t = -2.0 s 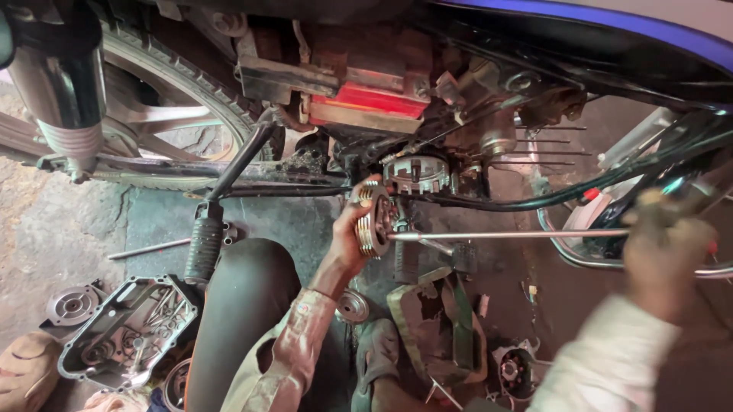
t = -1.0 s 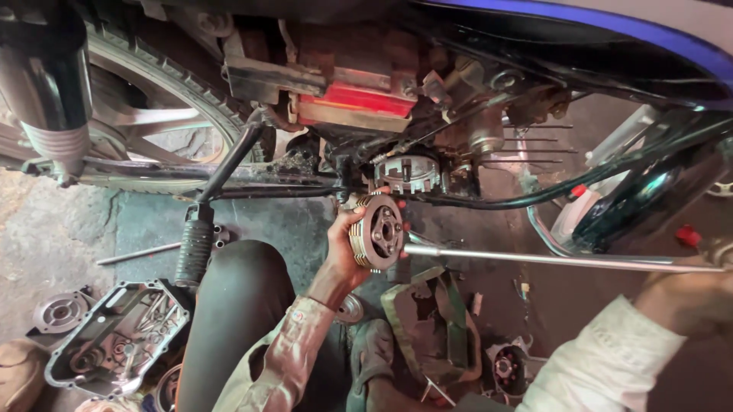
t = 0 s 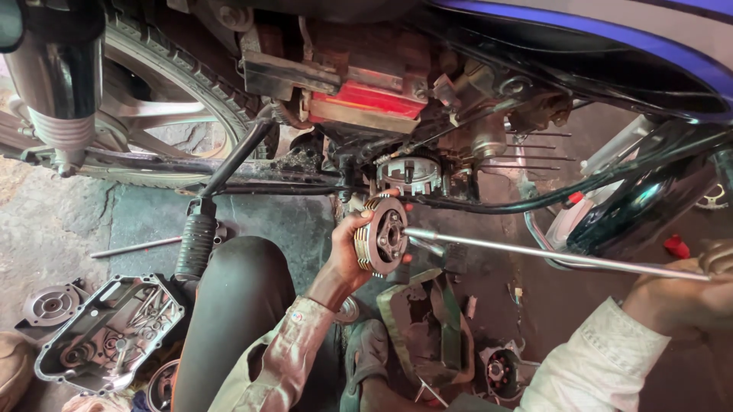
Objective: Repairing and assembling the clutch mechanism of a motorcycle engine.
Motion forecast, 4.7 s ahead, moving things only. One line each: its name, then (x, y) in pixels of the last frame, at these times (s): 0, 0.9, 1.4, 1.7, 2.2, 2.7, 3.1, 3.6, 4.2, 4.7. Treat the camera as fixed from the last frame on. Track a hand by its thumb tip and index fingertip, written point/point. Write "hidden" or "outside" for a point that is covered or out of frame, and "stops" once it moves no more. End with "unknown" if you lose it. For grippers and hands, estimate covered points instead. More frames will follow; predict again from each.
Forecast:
round clutch plate assembly: (381, 235) (382, 236) (382, 236) (383, 242) (367, 239) (365, 231) (378, 244) (388, 251) (390, 251) (373, 239)
steel T-handle socket wrench: (561, 255) (567, 264) (571, 264) (570, 258) (542, 251) (535, 250) (551, 270) (585, 262) (577, 265) (551, 254)
left hand: (365, 213)/(396, 191) (364, 212)/(398, 192) (365, 214)/(399, 192) (365, 218)/(400, 197) (354, 219)/(380, 195) (352, 215)/(376, 188) (362, 223)/(388, 199) (375, 229)/(401, 208) (374, 229)/(402, 206) (357, 219)/(385, 194)
right hand: outside/(693, 340) outside/(718, 378) outside/(702, 323) (726, 289)/(682, 310) (637, 217)/(609, 231) (724, 268)/(668, 287) outside/(706, 296) outside/(728, 267) outside/(665, 280) (681, 244)/(652, 253)

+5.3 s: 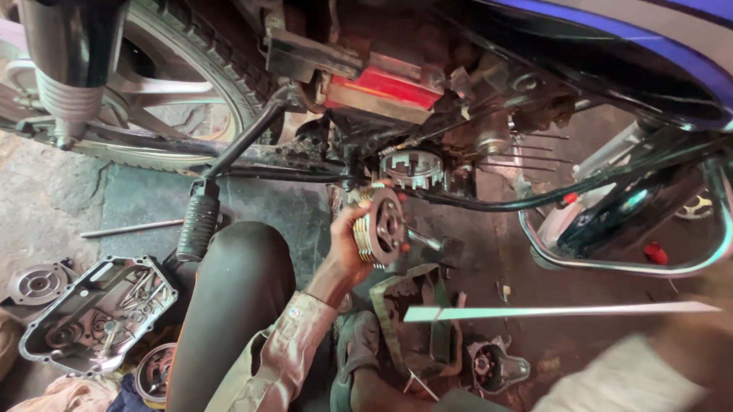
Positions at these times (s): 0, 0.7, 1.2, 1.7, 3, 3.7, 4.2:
round clutch plate assembly: (379, 227) (375, 226) (386, 239) (383, 239) (409, 247) stops
steel T-handle socket wrench: (567, 310) (373, 348) (364, 312) stops
left hand: (363, 204)/(389, 183) (362, 210)/(375, 182) (385, 225)/(396, 194) (381, 223)/(394, 193) (399, 228)/(421, 203) stops
right hand: (660, 208)/(648, 250) (399, 329)/(400, 347) (412, 258)/(405, 267) (405, 257)/(404, 259) (425, 270)/(428, 268) (421, 269)/(426, 267) (418, 272)/(425, 266)

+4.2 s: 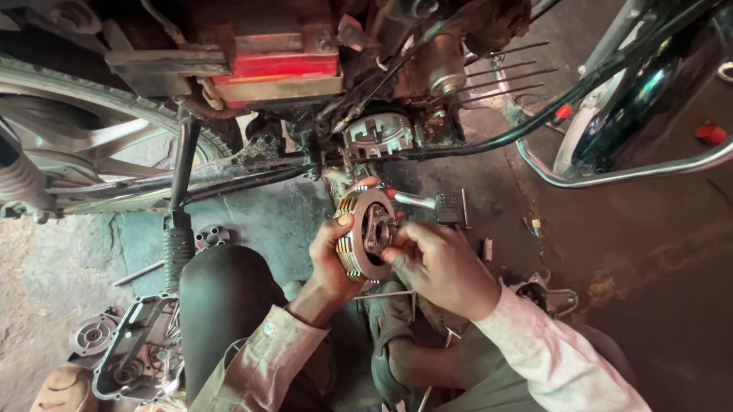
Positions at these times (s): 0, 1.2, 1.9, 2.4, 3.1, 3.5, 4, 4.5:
left hand: (346, 219)/(373, 180) (341, 217)/(372, 181) (338, 217)/(372, 183) (341, 218)/(374, 182) (340, 218)/(376, 183) (350, 219)/(380, 187) (360, 223)/(387, 191) (363, 224)/(389, 192)
right hand: (386, 258)/(394, 249) (393, 267)/(389, 250) (388, 267)/(395, 253) (396, 268)/(390, 251) (401, 232)/(412, 238) (395, 240)/(400, 231) (391, 225)/(402, 221) (393, 225)/(401, 220)

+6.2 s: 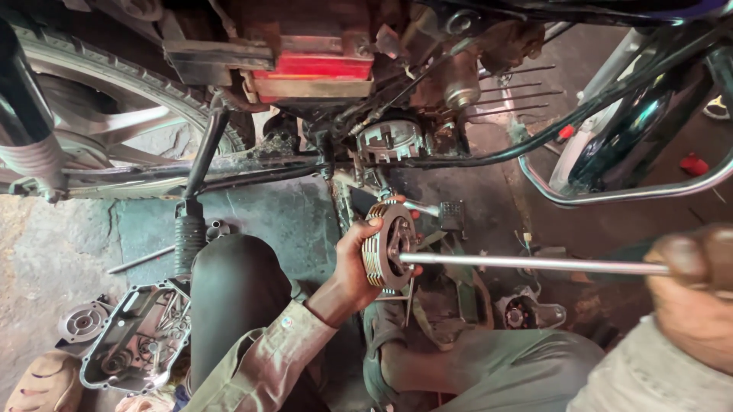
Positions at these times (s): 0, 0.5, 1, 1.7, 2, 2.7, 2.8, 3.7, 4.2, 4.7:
round clutch plate assembly: (388, 245) (380, 244) (364, 218) (370, 226) (368, 226) (390, 247) (397, 245) (346, 214) (372, 234) (339, 210)
steel T-handle socket wrench: hidden (527, 253) (510, 259) (510, 261) (507, 263) (563, 278) (575, 263) (496, 246) (559, 235) (503, 243)
left hand: (373, 220)/(402, 199) (366, 222)/(394, 196) (376, 236)/(376, 168) (385, 239)/(377, 184) (376, 240)/(379, 186) (382, 226)/(411, 214) (383, 224)/(411, 207) (355, 221)/(354, 169) (358, 214)/(382, 188) (343, 209)/(344, 158)

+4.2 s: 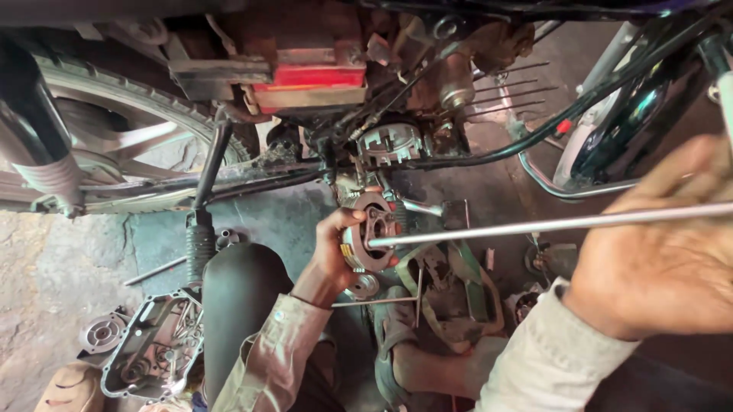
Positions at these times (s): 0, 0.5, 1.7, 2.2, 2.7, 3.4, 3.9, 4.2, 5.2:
round clutch plate assembly: (369, 232) (335, 210) (358, 233) (347, 220) (357, 224) (359, 228) (365, 231) (365, 233) (376, 240)
steel T-handle socket wrench: (550, 224) (496, 236) (533, 212) (521, 210) (519, 210) (515, 210) (519, 177) (522, 171) (540, 205)
left hand: (354, 213)/(377, 187) (338, 209)/(338, 160) (347, 213)/(372, 201) (340, 204)/(350, 178) (344, 204)/(368, 190) (345, 207)/(373, 201) (351, 209)/(377, 208) (350, 210)/(377, 206) (371, 226)/(385, 198)
right hand: (615, 204)/(574, 200) (611, 205)/(579, 209) (669, 167)/(645, 200) (677, 171)/(649, 199) unknown

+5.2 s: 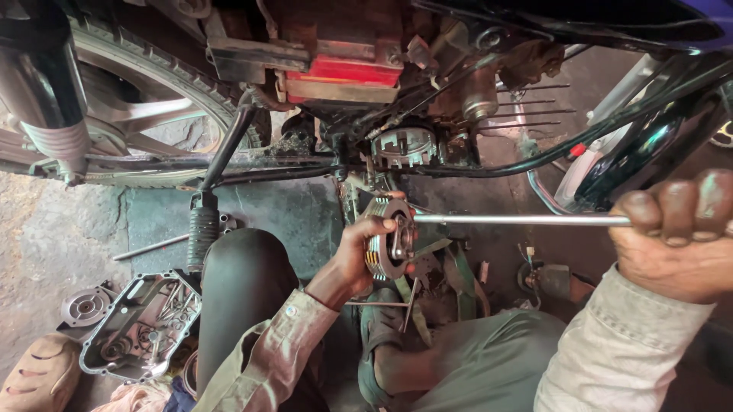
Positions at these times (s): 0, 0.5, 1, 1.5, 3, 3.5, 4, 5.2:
round clutch plate assembly: (389, 238) (387, 237) (360, 217) (357, 223) (403, 223) stops
steel T-handle socket wrench: (561, 220) (551, 221) (465, 272) (345, 363) stops
left hand: (388, 223)/(402, 196) (386, 222)/(405, 197) (362, 210)/(366, 169) (344, 211)/(360, 170) (412, 243)/(395, 188) stops
right hand: outside/(724, 248) outside/(711, 239) (542, 215)/(511, 251) (338, 303)/(342, 320) (419, 231)/(420, 228) stops

